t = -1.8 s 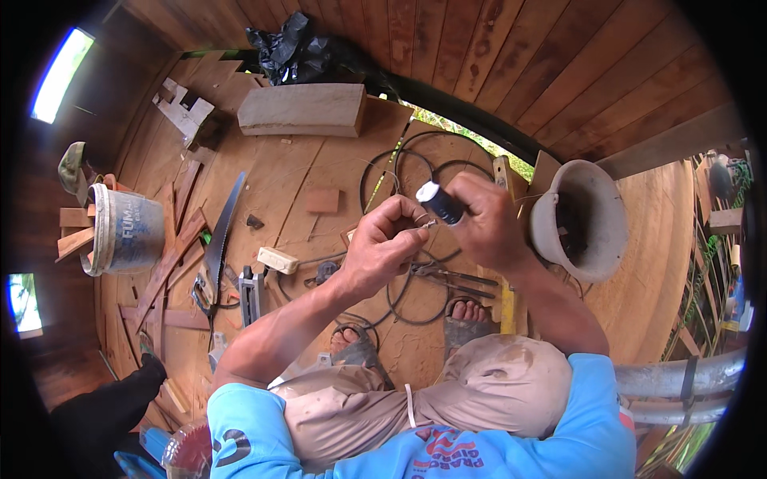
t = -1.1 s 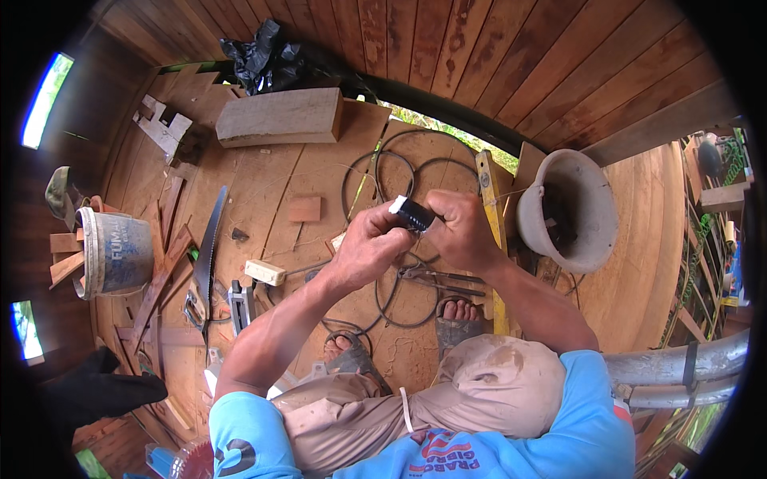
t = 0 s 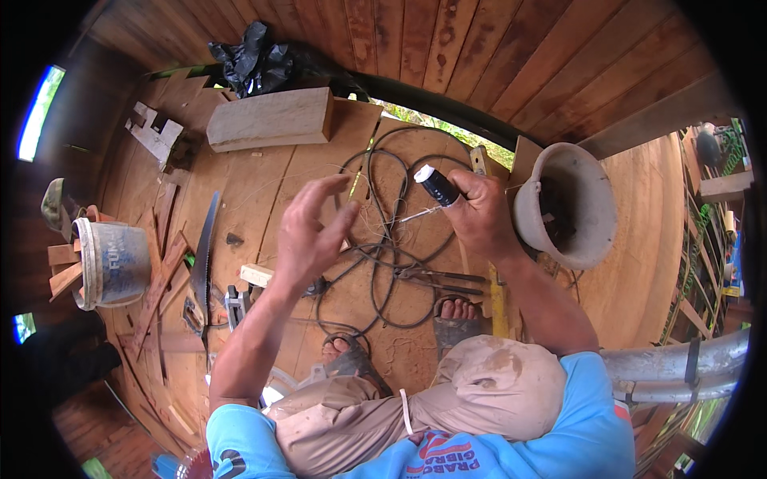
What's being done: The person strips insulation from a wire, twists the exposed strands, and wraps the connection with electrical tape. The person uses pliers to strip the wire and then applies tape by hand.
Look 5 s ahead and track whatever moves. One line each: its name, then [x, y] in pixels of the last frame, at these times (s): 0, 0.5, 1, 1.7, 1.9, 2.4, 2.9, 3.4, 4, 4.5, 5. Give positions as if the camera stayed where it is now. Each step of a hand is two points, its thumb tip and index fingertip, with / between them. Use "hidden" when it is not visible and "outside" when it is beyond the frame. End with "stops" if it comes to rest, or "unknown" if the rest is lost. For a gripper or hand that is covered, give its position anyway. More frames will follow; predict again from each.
black string spool with white end: [437, 186] [416, 212] [419, 218] [427, 211] [423, 218] [419, 220] [419, 229] [523, 152] [581, 204] [427, 245] [617, 115]
left hand: [365, 208]/[356, 183] [416, 231]/[422, 223] [413, 239]/[420, 229] [414, 234]/[418, 221] [407, 240]/[411, 225] [399, 239]/[401, 227] [396, 250]/[405, 236] [364, 233]/[368, 232] [367, 217]/[370, 217] [361, 240]/[365, 237] [331, 196]/[346, 187]
right hand: [432, 193]/[451, 203] [419, 218]/[437, 213] [428, 224]/[432, 216] [430, 210]/[447, 217] [426, 214]/[443, 220] [416, 217]/[430, 230] [420, 229]/[438, 237] [517, 169]/[512, 173] [585, 209]/[589, 204] [434, 251]/[439, 244] [628, 125]/[624, 132]

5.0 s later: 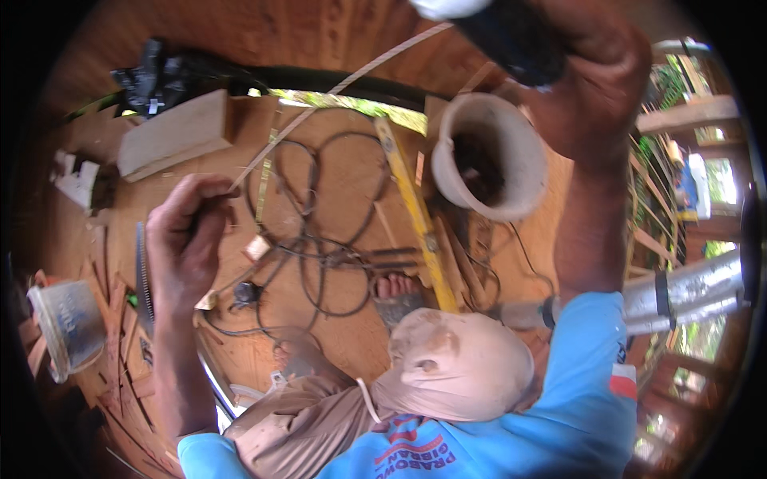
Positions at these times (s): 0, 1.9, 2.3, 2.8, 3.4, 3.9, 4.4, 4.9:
black string spool with white end: [497, 30] hidden hidden [402, 222] [410, 238] [393, 228] [397, 227] [463, 219]
left hand: [218, 206]/[230, 192] [24, 281]/[22, 267] [84, 225]/[86, 209] [45, 203]/[46, 187] [64, 225]/[67, 202] [347, 260]/[344, 258] [336, 242]/[331, 216] [313, 220]/[313, 221]

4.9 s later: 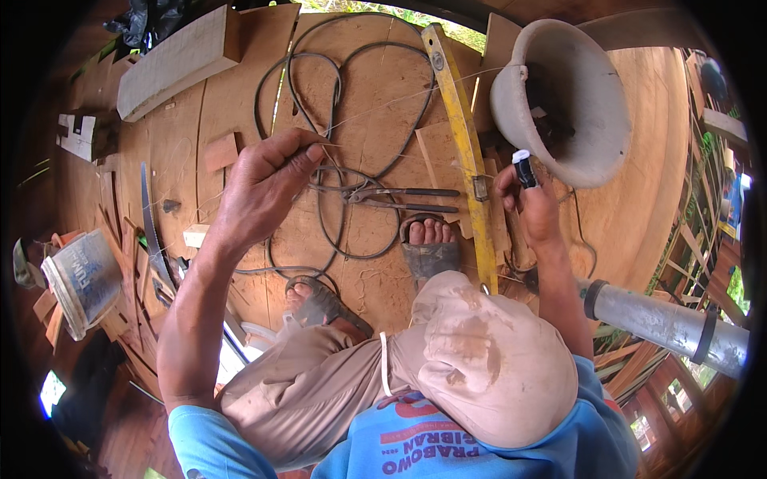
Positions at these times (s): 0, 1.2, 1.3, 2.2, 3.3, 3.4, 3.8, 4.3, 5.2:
black string spool with white end: [524, 170] [516, 188] [517, 193] [466, 469] [526, 465] [522, 462] [487, 448] [480, 453] outside
hammer with wooden handle: hidden hidden hidden [476, 430] [543, 443] [540, 441] [500, 454] [490, 461] [541, 466]
left hand: [324, 158]/[326, 157] [210, 100]/[220, 111] [215, 113]/[226, 120] [418, 469]/[413, 466] outside outside [393, 433]/[383, 413] [422, 400]/[402, 383] [522, 199]/[521, 196]
right hand: [518, 173]/[503, 182] [516, 195]/[512, 191] [519, 198]/[518, 188] [467, 471]/[483, 436] [536, 466]/[532, 442] [532, 463]/[526, 443] [495, 455]/[482, 451] [483, 454]/[475, 458] [546, 467]/[521, 467]

